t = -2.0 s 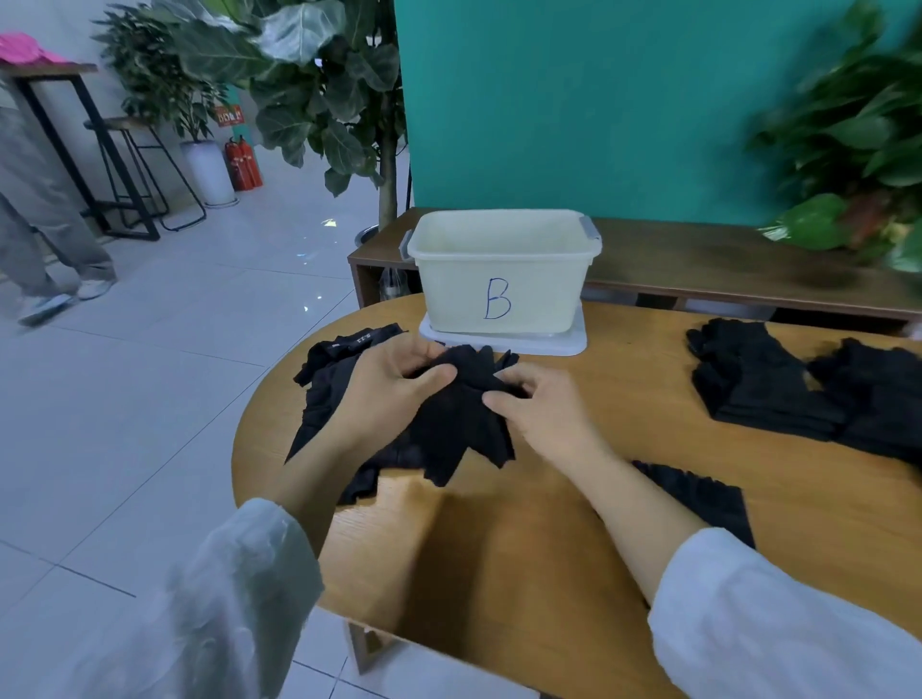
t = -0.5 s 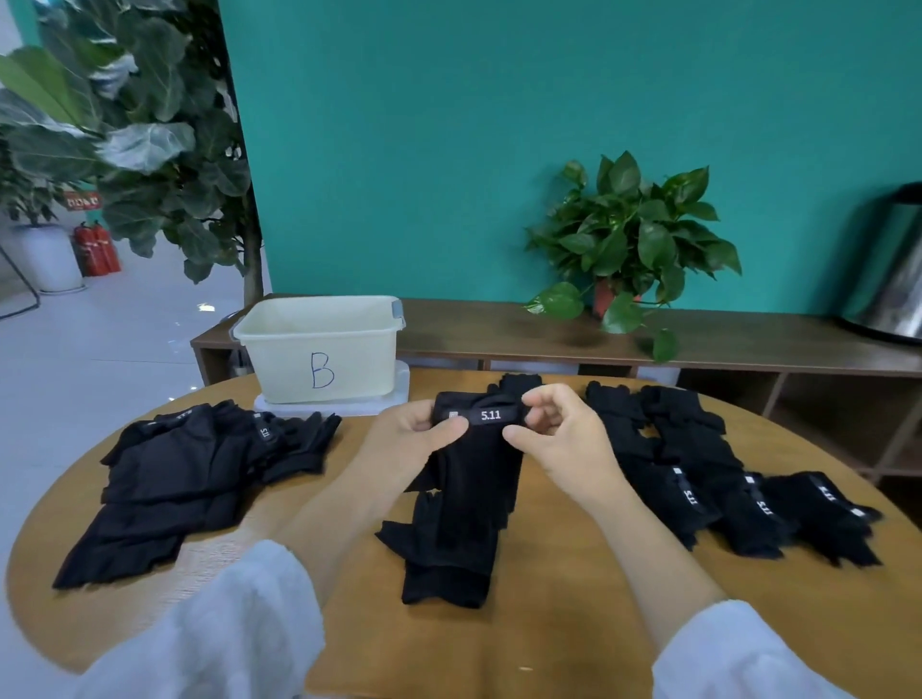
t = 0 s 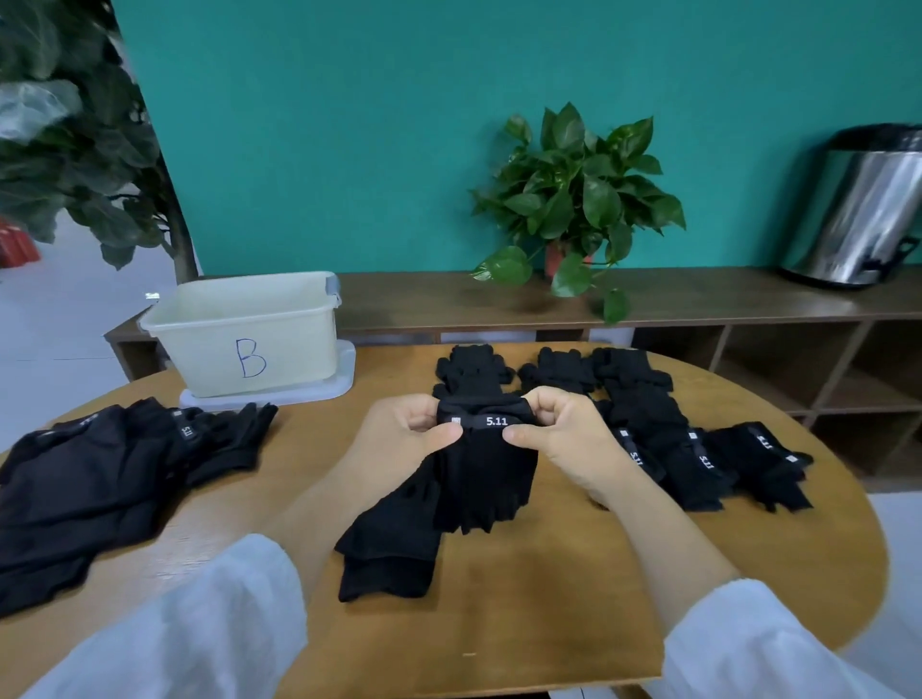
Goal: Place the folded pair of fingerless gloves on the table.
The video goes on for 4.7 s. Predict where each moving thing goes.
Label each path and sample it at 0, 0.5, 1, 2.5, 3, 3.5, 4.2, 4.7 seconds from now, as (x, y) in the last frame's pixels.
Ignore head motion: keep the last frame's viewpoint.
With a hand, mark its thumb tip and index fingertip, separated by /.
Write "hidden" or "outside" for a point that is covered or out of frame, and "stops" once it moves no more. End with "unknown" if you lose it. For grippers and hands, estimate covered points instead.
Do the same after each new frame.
black fingerless glove: (484, 464) (502, 430) (509, 518) stops
left hand: (457, 428)/(465, 426) (480, 417)/(495, 410) (459, 560)/(494, 538) (437, 501)/(425, 458) (238, 536)/(238, 496) (115, 490)/(118, 453) (112, 475)/(119, 445) (159, 529)/(134, 480)
right hand: (507, 436)/(514, 428) (525, 434)/(531, 424) (575, 581)/(542, 551) (458, 491)/(463, 478) (298, 502)/(305, 469) (173, 485)/(183, 470) (121, 460)/(155, 435) (160, 446)/(159, 453)

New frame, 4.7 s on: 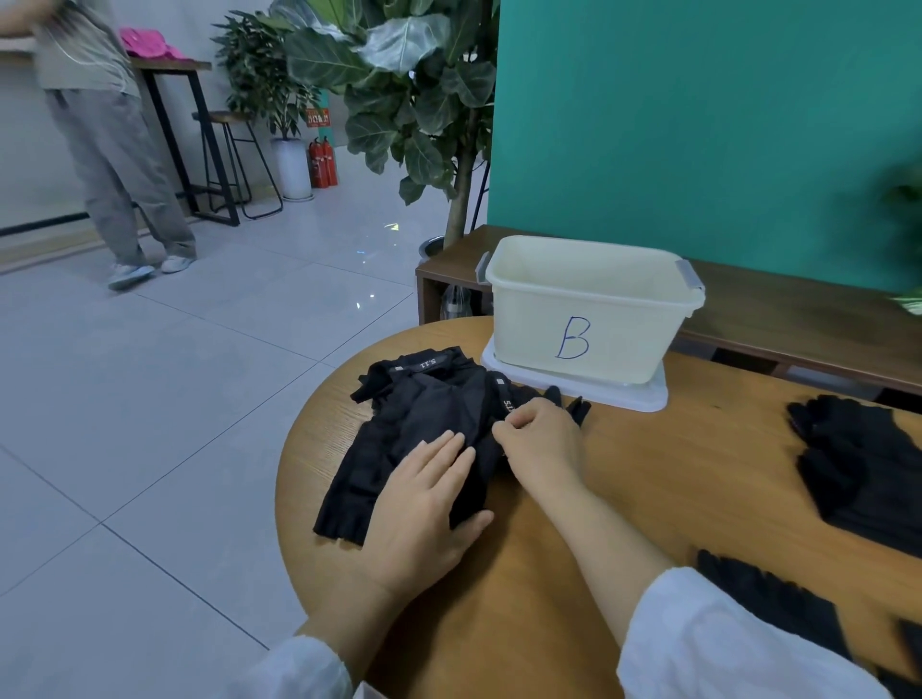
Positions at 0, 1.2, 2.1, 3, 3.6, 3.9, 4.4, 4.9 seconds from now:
black fingerless glove: (447, 409) outside outside outside outside outside outside outside
left hand: (489, 515)/(472, 450) (906, 566)/(881, 551) outside outside outside outside outside outside
right hand: (502, 423)/(505, 433) outside outside outside outside outside outside outside

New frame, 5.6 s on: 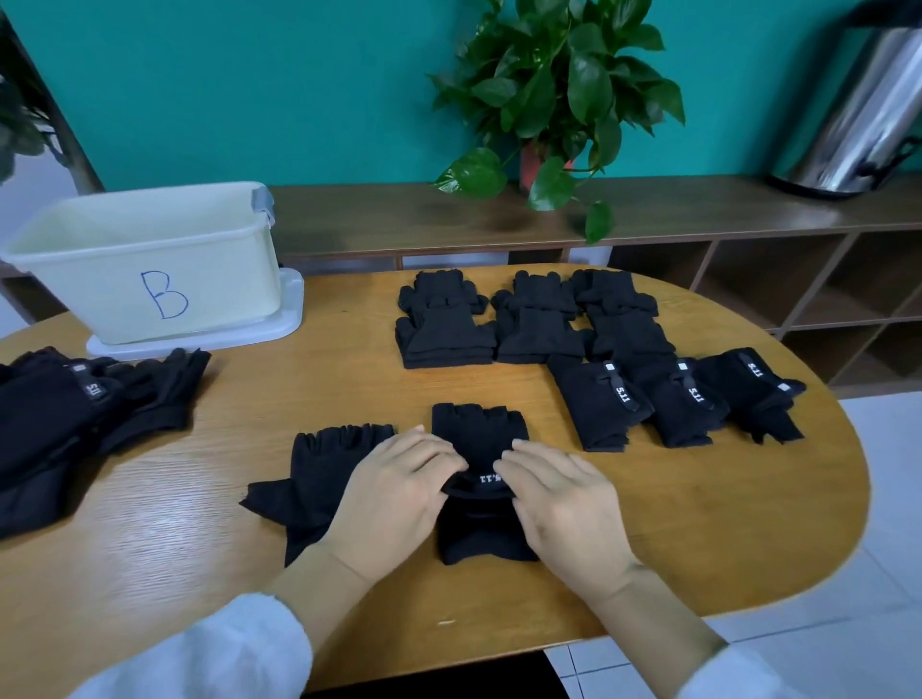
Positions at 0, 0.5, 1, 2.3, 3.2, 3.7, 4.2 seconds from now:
black fingerless glove: (483, 535) (483, 535) (483, 535) hidden (491, 515) (484, 509) (484, 450)
black fingerless glove: (480, 451) (489, 473) (494, 486) (494, 486) (489, 470) (484, 483) (484, 460)
left hand: (431, 492)/(458, 467) (450, 530)/(475, 520) (462, 449)/(477, 405) (479, 501)/(466, 436) (454, 532)/(466, 499) (478, 599)/(484, 491) (456, 441)/(433, 424)
right hand: (525, 480)/(500, 467) (535, 528)/(507, 520) (537, 466)/(512, 430) (471, 485)/(471, 435) (514, 554)/(491, 472) (512, 536)/(506, 501) (510, 432)/(527, 449)

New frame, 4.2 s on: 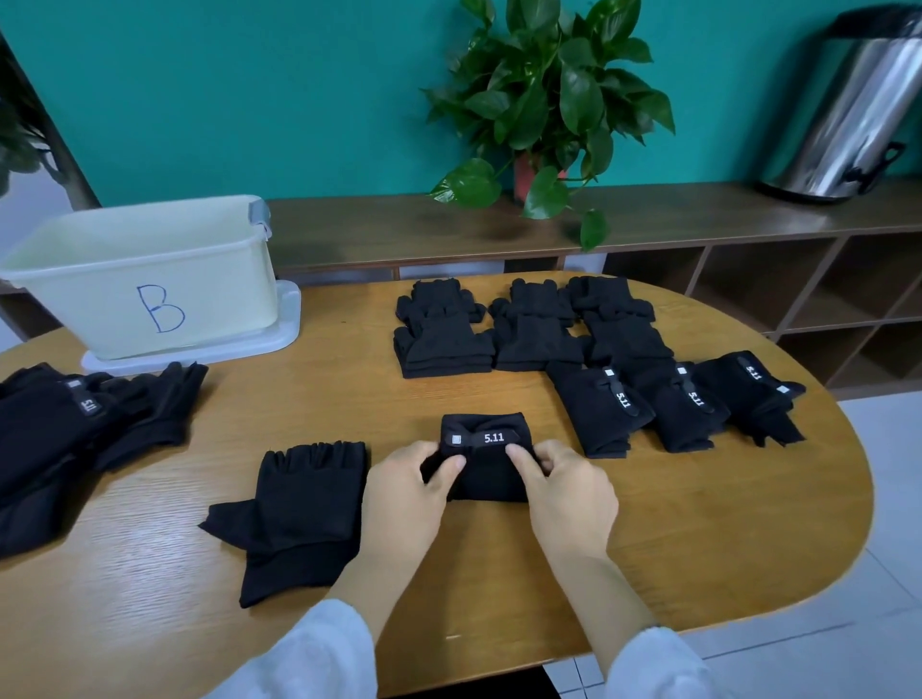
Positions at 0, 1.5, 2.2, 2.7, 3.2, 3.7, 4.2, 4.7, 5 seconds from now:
black fingerless glove: (486, 458) (524, 413) (529, 407) stops
black fingerless glove: (486, 468) (521, 419) (528, 413) stops
black fingerless glove: (46, 425) (46, 425) (46, 425) (46, 425) (46, 425) (46, 425) (46, 425) (56, 417) (57, 409)
left hand: (457, 450)/(434, 434) (518, 426)/(507, 385) (522, 421)/(510, 375) (517, 434)/(501, 378) (245, 505)/(244, 431) (45, 509)/(58, 474) (30, 382)/(47, 385) (61, 374)/(67, 383) (24, 356)/(22, 369)
right hand: (512, 439)/(528, 456) (548, 468)/(542, 432) (542, 458)/(548, 421) (547, 452)/(554, 409) (415, 469)/(426, 424) (192, 452)/(227, 427) (70, 391)/(123, 405) (77, 401)/(104, 407) (112, 369)/(114, 362)

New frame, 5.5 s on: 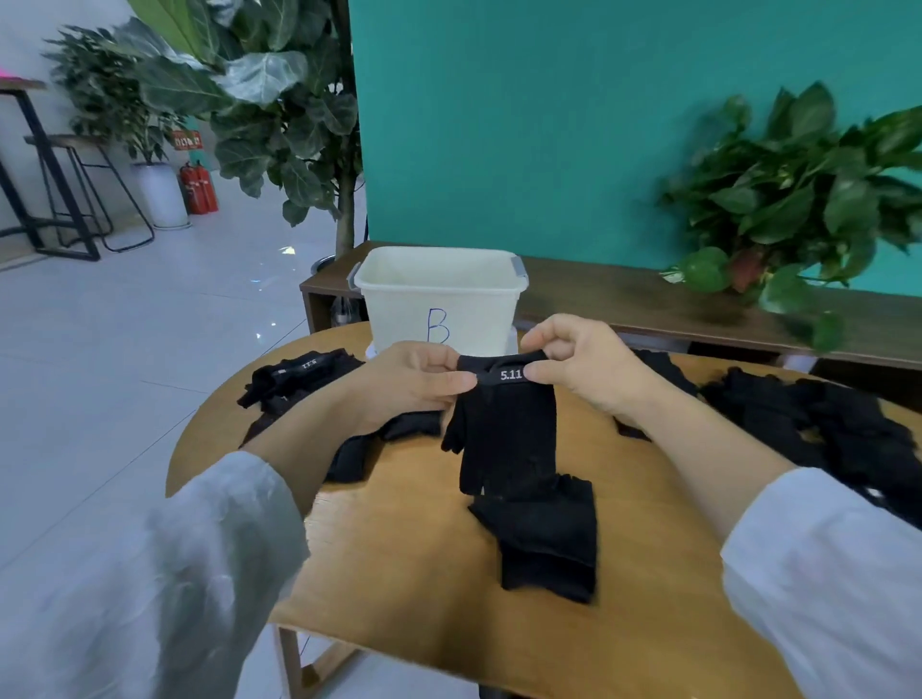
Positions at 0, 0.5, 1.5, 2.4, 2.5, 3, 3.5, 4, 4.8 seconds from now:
black fingerless glove: (506, 421) (601, 464) (660, 542) (655, 566) stops
black fingerless glove: (412, 424) (412, 424) (412, 424) (412, 424) (412, 424) (412, 424) (412, 424) (423, 396) (513, 420)
left hand: (470, 384)/(469, 386) (578, 413)/(587, 413) (639, 611)/(664, 590) (665, 565)/(638, 504) (664, 565)/(637, 503) (631, 520)/(601, 458) (434, 477)/(420, 440) (422, 429)/(415, 397) (488, 457)/(521, 420)
right hand: (523, 375)/(519, 351) (631, 413)/(626, 414) (732, 659)/(718, 616) (674, 561)/(681, 511) (673, 562)/(680, 510) (701, 537)/(693, 519) (531, 462)/(517, 435) (427, 431)/(418, 407) (527, 449)/(519, 436)

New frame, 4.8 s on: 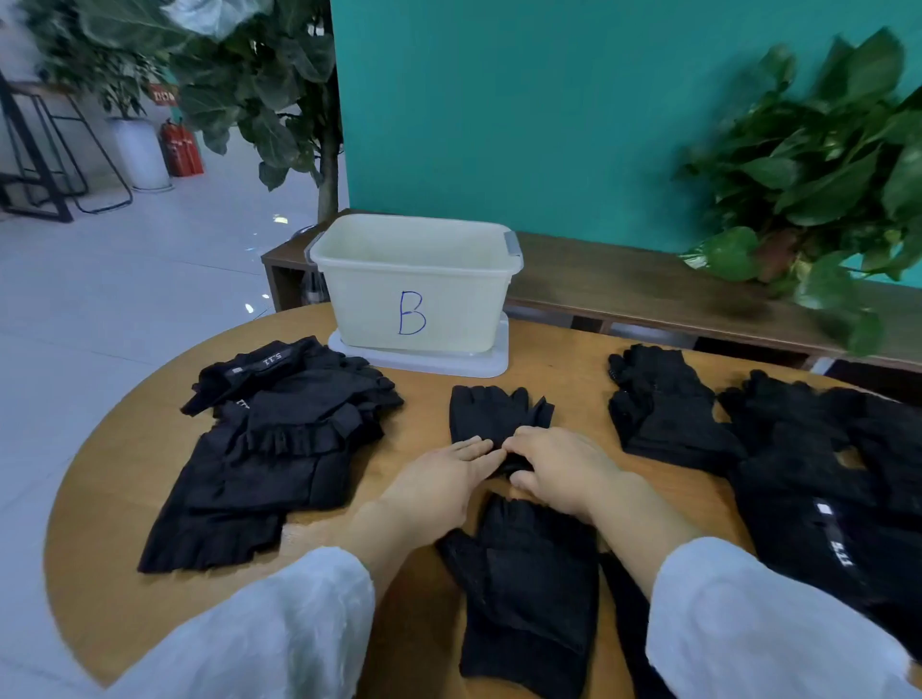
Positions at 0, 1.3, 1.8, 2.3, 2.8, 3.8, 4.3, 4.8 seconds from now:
black fingerless glove: (498, 427) (558, 435) (620, 485) (705, 524) (741, 547) (709, 452) (719, 559) (691, 618)
left hand: (464, 477)/(506, 432) (545, 394)/(550, 391) (617, 425)/(616, 427) (770, 512)/(796, 481) (764, 492)/(801, 478) (695, 394)/(707, 389) (684, 550)/(709, 541) (643, 689)/(659, 681)
right hand: (511, 469)/(504, 450) (602, 399)/(615, 422) (699, 449)/(715, 471) (735, 506)/(718, 487) (879, 527)/(858, 465) (777, 425)/(773, 427) (781, 589)/(765, 564) outside/(734, 688)

